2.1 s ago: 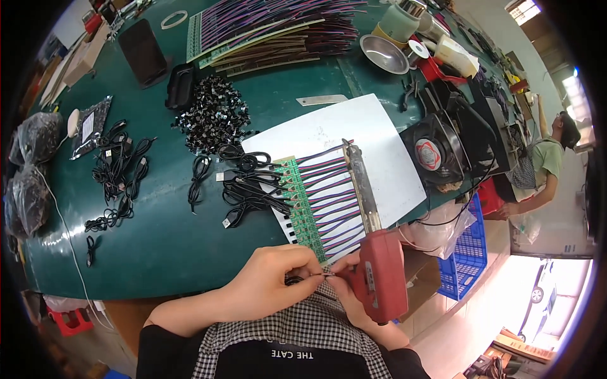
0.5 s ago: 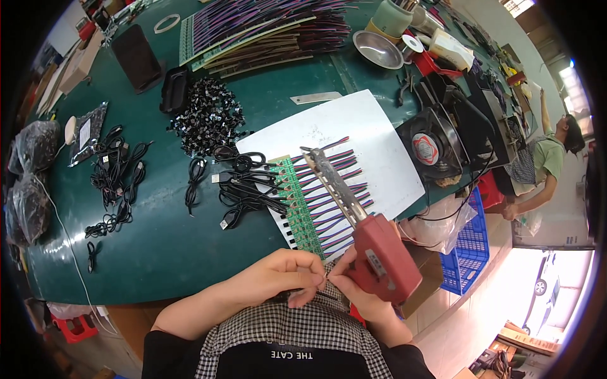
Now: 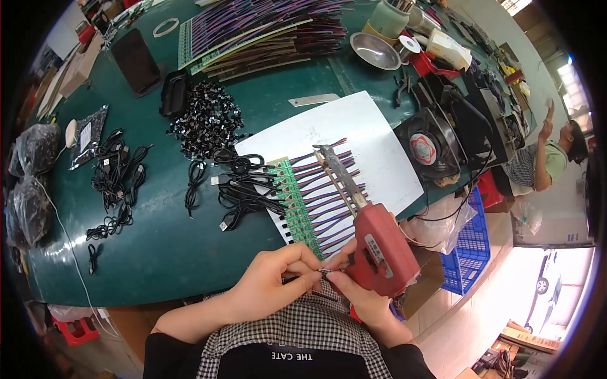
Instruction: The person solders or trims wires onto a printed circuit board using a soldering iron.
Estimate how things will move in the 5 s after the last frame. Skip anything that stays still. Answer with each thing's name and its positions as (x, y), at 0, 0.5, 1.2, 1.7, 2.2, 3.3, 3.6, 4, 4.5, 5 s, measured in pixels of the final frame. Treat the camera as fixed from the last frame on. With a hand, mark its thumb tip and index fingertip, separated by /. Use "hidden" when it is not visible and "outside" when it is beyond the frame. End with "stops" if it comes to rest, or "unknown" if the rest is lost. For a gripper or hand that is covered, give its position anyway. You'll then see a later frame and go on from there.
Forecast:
red soldering gun: (374, 230) (361, 243) (389, 266) (379, 281) (382, 282) (385, 274) (379, 276) (376, 276) (372, 280) (387, 267)
bundled black USB cable: (293, 278) (285, 279) (248, 203) (247, 204) (248, 204) (258, 211) hidden hidden hidden hidden
left hand: (316, 274)/(315, 273) (305, 270)/(301, 264) (285, 219)/(283, 213) (286, 219)/(284, 215) (286, 218)/(284, 214) (284, 223)/(284, 215) (286, 220)/(284, 214) (283, 222)/(283, 216) (285, 224)/(283, 219) (283, 231)/(280, 225)
right hand: (328, 275)/(376, 214) (327, 278)/(367, 223) (386, 296)/(373, 267) (364, 311)/(370, 275) (366, 315)/(375, 276) (377, 303)/(367, 277) (373, 307)/(363, 280) (370, 307)/(362, 281) (359, 312)/(360, 279) (376, 305)/(371, 273)

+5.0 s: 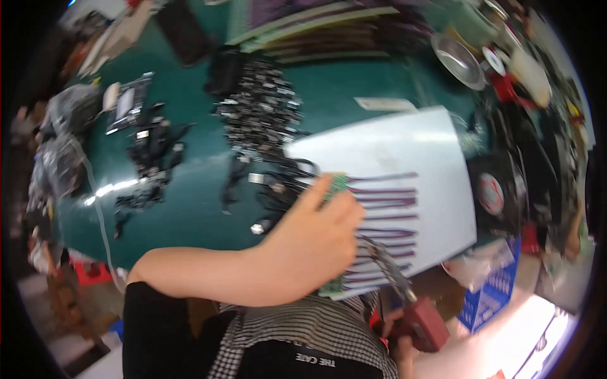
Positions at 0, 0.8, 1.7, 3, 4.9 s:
red soldering gun: (415, 308) (432, 297) (414, 290) (424, 281) (393, 318)
bundled black USB cable: hidden hidden (305, 322) (328, 303) (276, 224)
left hand: (326, 252)/(324, 244) (175, 124)/(174, 113) (359, 315)/(360, 314) (353, 309)/(354, 300) (322, 246)/(330, 242)
right hand: (391, 343)/(398, 307) (412, 330)/(423, 300) (357, 322)/(387, 289) (364, 309)/(388, 287) (365, 342)/(381, 324)

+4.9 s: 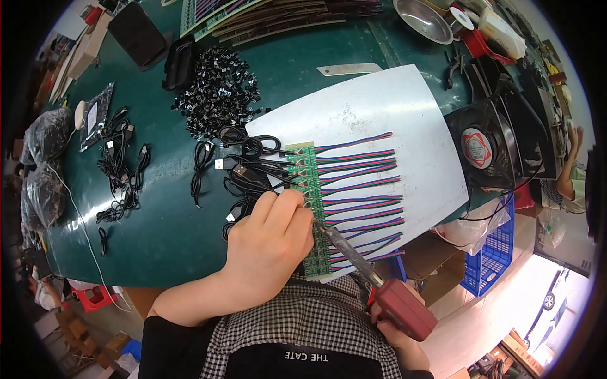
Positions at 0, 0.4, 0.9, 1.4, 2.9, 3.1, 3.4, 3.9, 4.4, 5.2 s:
red soldering gun: (391, 294) (406, 291) (409, 292) (396, 297) hidden hidden hidden hidden (442, 253) (404, 253)
bundled black USB cable: (244, 210) (244, 210) (238, 211) hidden hidden hidden hidden hidden hidden (273, 236)
bundled black USB cable: (141, 165) (141, 165) (141, 165) (141, 165) (171, 175) (140, 175) hidden hidden hidden (322, 300)
left hand: (297, 227)/(303, 220) (299, 226)/(303, 220) (300, 231)/(304, 223) (302, 230)/(301, 223) (167, 176)/(165, 168) (167, 179)/(165, 171) (160, 181)/(148, 163) (357, 260)/(376, 226) (363, 278)/(392, 237) (329, 299)/(358, 262)
right hand: (365, 324)/(379, 301) (386, 325)/(392, 281) (390, 329)/(392, 285) (374, 332)/(386, 293) (337, 242)/(328, 203) (351, 237)/(348, 200) (375, 238)/(381, 204) (393, 247)/(413, 220) (358, 268)/(416, 218) (345, 284)/(389, 238)

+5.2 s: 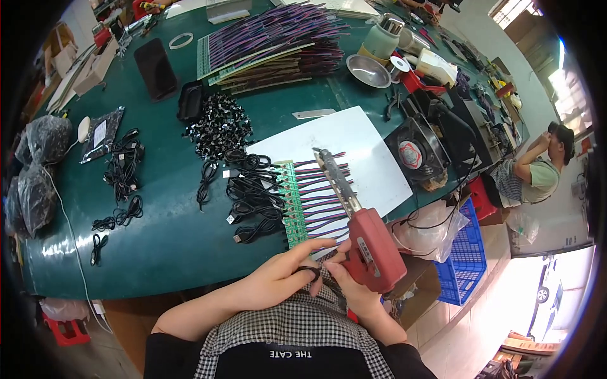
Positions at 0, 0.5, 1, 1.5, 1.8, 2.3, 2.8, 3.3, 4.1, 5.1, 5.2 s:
red soldering gun: (367, 232) (360, 226) (350, 231) (382, 251) (381, 280) (371, 288) (377, 285) (376, 285) (392, 282) (397, 268) (397, 270)
bundled black USB cable: (309, 273) (291, 270) (288, 267) (275, 212) (282, 208) (282, 208) (283, 209) (279, 210) hidden (255, 228) (255, 228)
bundled black USB cable: hidden hidden hidden hidden hidden hidden hidden hidden hidden (157, 209) (178, 213)
left hand: (315, 272)/(332, 239) (310, 270)/(310, 271) (307, 267)/(306, 267) (289, 235)/(285, 229) (288, 226)/(286, 222) (288, 228)/(286, 222) (287, 228)/(286, 222) (287, 236)/(289, 226) (287, 234)/(284, 230) (172, 187)/(172, 182) (199, 202)/(198, 197)
right hand: (326, 266)/(353, 223) (327, 264)/(359, 216) (316, 271)/(353, 217) (358, 282)/(363, 257) (364, 304)/(365, 283) (350, 315)/(354, 295) (358, 309)/(358, 295) (362, 310)/(359, 294) (381, 312)/(375, 290) (392, 296)/(384, 278) (389, 298)/(380, 279)

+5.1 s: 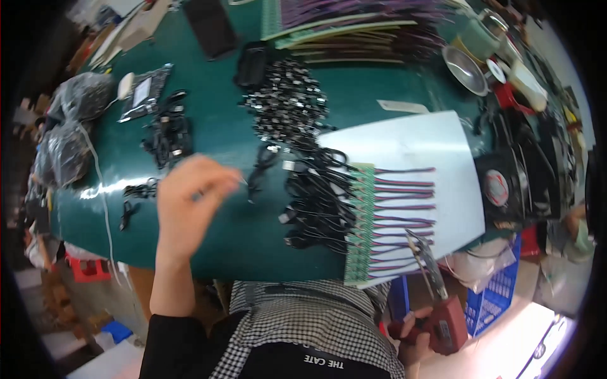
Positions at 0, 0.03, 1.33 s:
red soldering gun: (443, 309) (442, 311) (413, 321)
bundled black USB cable: (199, 195) (224, 206) (303, 212)
left hand: (222, 171)/(222, 165) (253, 195)/(253, 188) (352, 253)/(360, 248)
right hand: (427, 339)/(426, 312) (424, 339)/(422, 312) (392, 348)/(394, 324)

